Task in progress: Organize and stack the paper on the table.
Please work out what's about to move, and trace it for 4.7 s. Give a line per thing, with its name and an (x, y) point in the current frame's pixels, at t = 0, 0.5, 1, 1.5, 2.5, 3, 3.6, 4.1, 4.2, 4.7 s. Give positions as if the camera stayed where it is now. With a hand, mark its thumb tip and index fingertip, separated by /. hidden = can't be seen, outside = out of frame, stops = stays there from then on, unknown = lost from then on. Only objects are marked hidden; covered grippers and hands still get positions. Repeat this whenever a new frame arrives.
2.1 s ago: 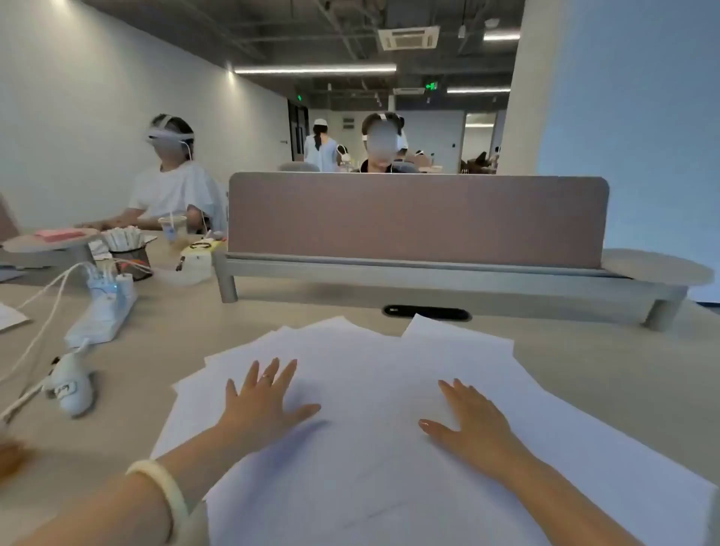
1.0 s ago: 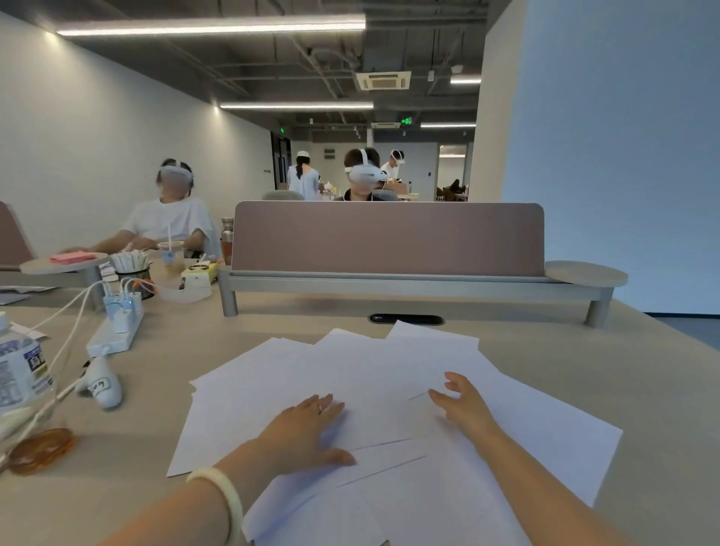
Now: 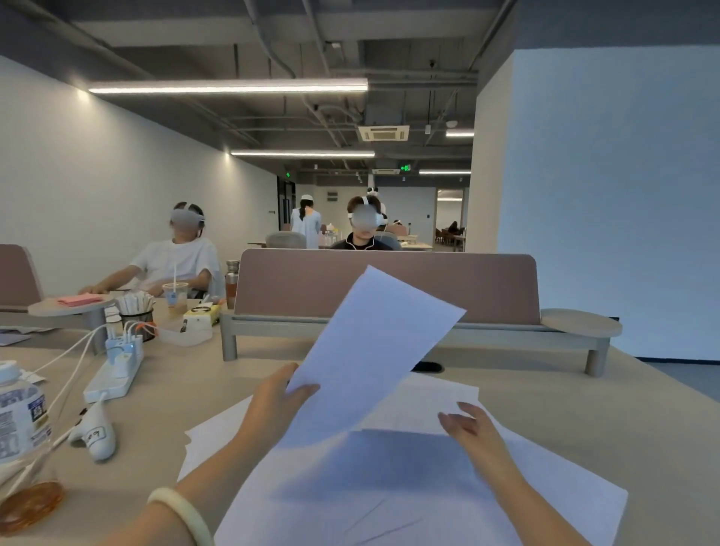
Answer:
thin stack of white paper: (366, 355) (365, 366) (364, 370) (384, 375) outside outside (676, 471) stops
left hand: (314, 380)/(308, 386) (318, 393)/(321, 390) (317, 393)/(324, 385) (332, 413)/(333, 396) (680, 486)/(654, 456) (687, 491)/(659, 465) (404, 434)/(384, 400) (304, 511)/(269, 469) (310, 517)/(280, 469) (317, 523)/(303, 460)
right hand: (436, 412)/(455, 401) (409, 381)/(408, 370) (409, 388)/(415, 374) (435, 415)/(433, 403) outside outside (515, 460)/(523, 431) (411, 483)/(447, 447) (405, 478)/(439, 444) (407, 459)/(424, 457)

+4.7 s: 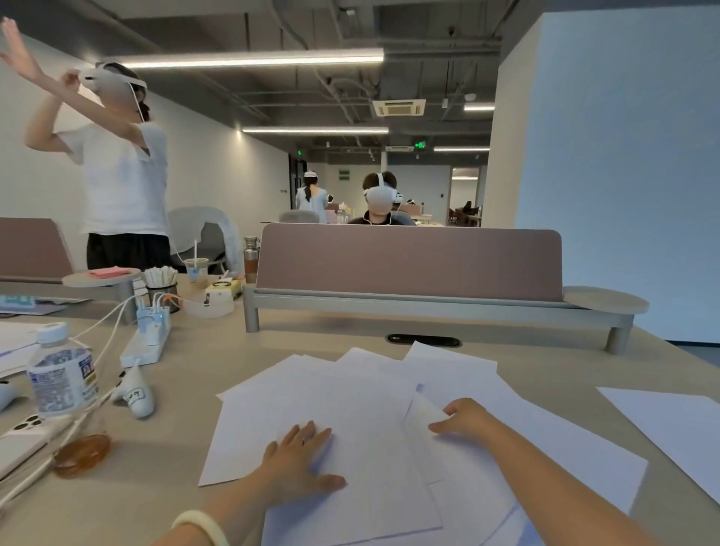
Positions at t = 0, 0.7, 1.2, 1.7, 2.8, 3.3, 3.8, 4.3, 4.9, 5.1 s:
stack of white paper: (377, 450) (376, 437) (414, 388) (415, 326) (420, 333) (419, 335) (419, 348) (411, 350) (404, 343) (404, 344)
left hand: (349, 478)/(329, 424) (352, 444)/(331, 402) (357, 389)/(327, 385) (371, 366)/(362, 354) (369, 348)/(369, 337) (377, 342)/(369, 327) (373, 338)/(361, 322) (373, 343)/(356, 330) (356, 330)/(348, 320) (350, 334)/(352, 330)
right hand: (430, 425)/(445, 425) (424, 437)/(422, 431) (466, 418)/(456, 399) (453, 374)/(453, 352) (467, 334)/(469, 317) (453, 331)/(466, 311) (462, 340)/(471, 329) (455, 364)/(458, 349) (443, 356)/(454, 340) (439, 355)/(446, 343)

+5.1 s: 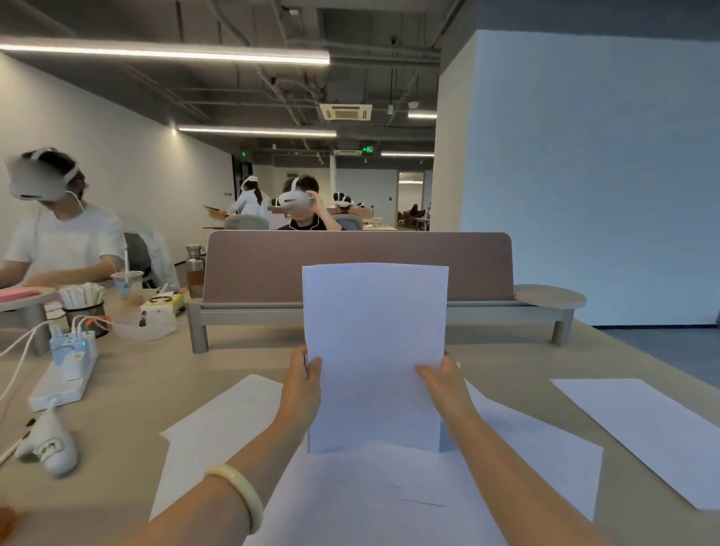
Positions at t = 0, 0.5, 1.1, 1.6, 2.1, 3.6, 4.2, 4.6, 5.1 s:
stack of white paper: (375, 357) (374, 359) (375, 352) (378, 357) (376, 357) (669, 420) (668, 439) (677, 449) (646, 426)
left hand: (317, 351)/(319, 346) (304, 349)/(312, 348) (311, 356)/(319, 357) (316, 375)/(324, 380) (322, 378)/(325, 369) (632, 424)/(631, 405) (632, 432)/(597, 405) (643, 437)/(606, 411) (657, 441)/(601, 404)
right hand: (411, 366)/(416, 352) (420, 360)/(422, 350) (423, 368)/(421, 359) (421, 388)/(423, 373) (424, 398)/(421, 379) outside outside outside outside

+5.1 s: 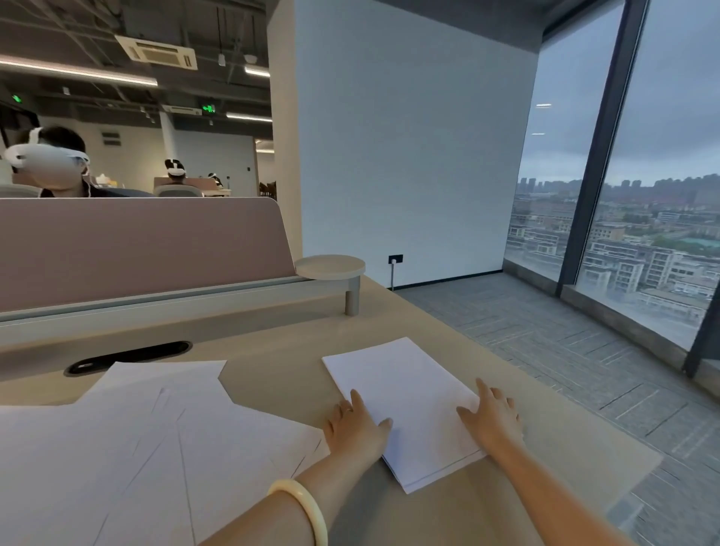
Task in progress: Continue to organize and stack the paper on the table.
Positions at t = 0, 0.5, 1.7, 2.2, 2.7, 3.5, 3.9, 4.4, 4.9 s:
left hand: (386, 412)/(348, 382) (193, 412)/(152, 377) outside outside outside outside outside outside outside
right hand: (461, 402)/(482, 374) (268, 405)/(292, 370) outside/(59, 475) outside/(18, 497) outside (97, 537)/(167, 473) outside/(122, 541) outside outside/(68, 508)

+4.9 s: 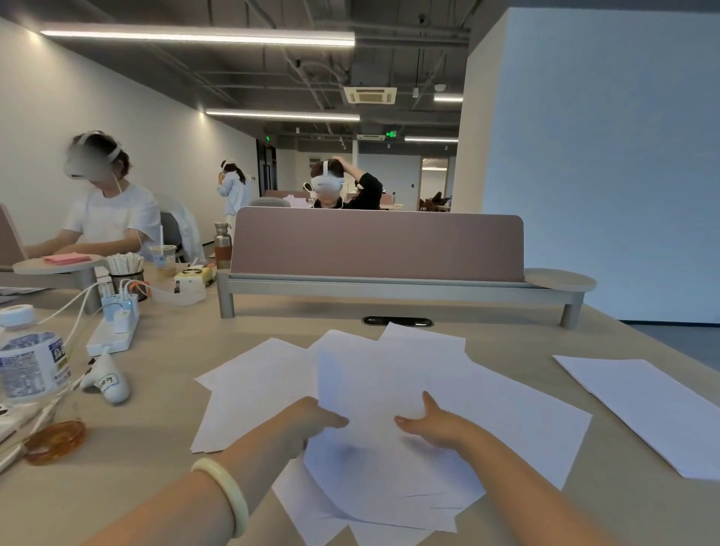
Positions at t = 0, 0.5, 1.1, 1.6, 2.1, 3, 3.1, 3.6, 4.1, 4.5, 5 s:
stack of white paper: (377, 439) (367, 440) (371, 370) (376, 332) (371, 333) (368, 317) (369, 327) (371, 315) (428, 310) (569, 359) (666, 415)
left hand: (349, 424)/(338, 419) (325, 408)/(317, 416) (323, 344)/(325, 327) (334, 327)/(319, 308) (326, 336)/(317, 321) (319, 353)/(319, 349) (322, 362)/(321, 352) (322, 361)/(323, 356) (380, 348)/(380, 341) (526, 383)/(545, 382) (641, 422)/(622, 392)
right hand: (396, 413)/(426, 391) (415, 420)/(413, 414) (416, 365)/(411, 347) (414, 338)/(426, 318) (411, 347)/(419, 333) (413, 365)/(410, 348) (410, 374)/(410, 355) (422, 372)/(417, 362) (498, 363)/(492, 347) (679, 400)/(666, 371) outside

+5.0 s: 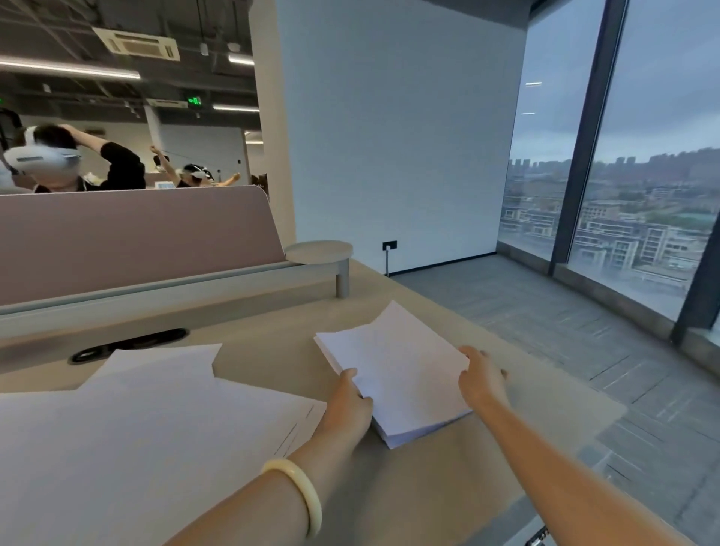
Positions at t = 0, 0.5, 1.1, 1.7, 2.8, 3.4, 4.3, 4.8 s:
loose bunch of white paper: hidden hidden hidden (136, 545) outside outside outside outside
left hand: (365, 396)/(355, 367) (368, 397)/(358, 372) (368, 391)/(341, 368) (80, 479)/(46, 438) outside outside outside outside
right hand: (474, 373)/(462, 345) (468, 372)/(463, 347) (455, 374)/(466, 346) (186, 493)/(232, 427) (133, 456)/(178, 417) (67, 475)/(139, 421) (53, 465)/(155, 409) (63, 475)/(86, 474)

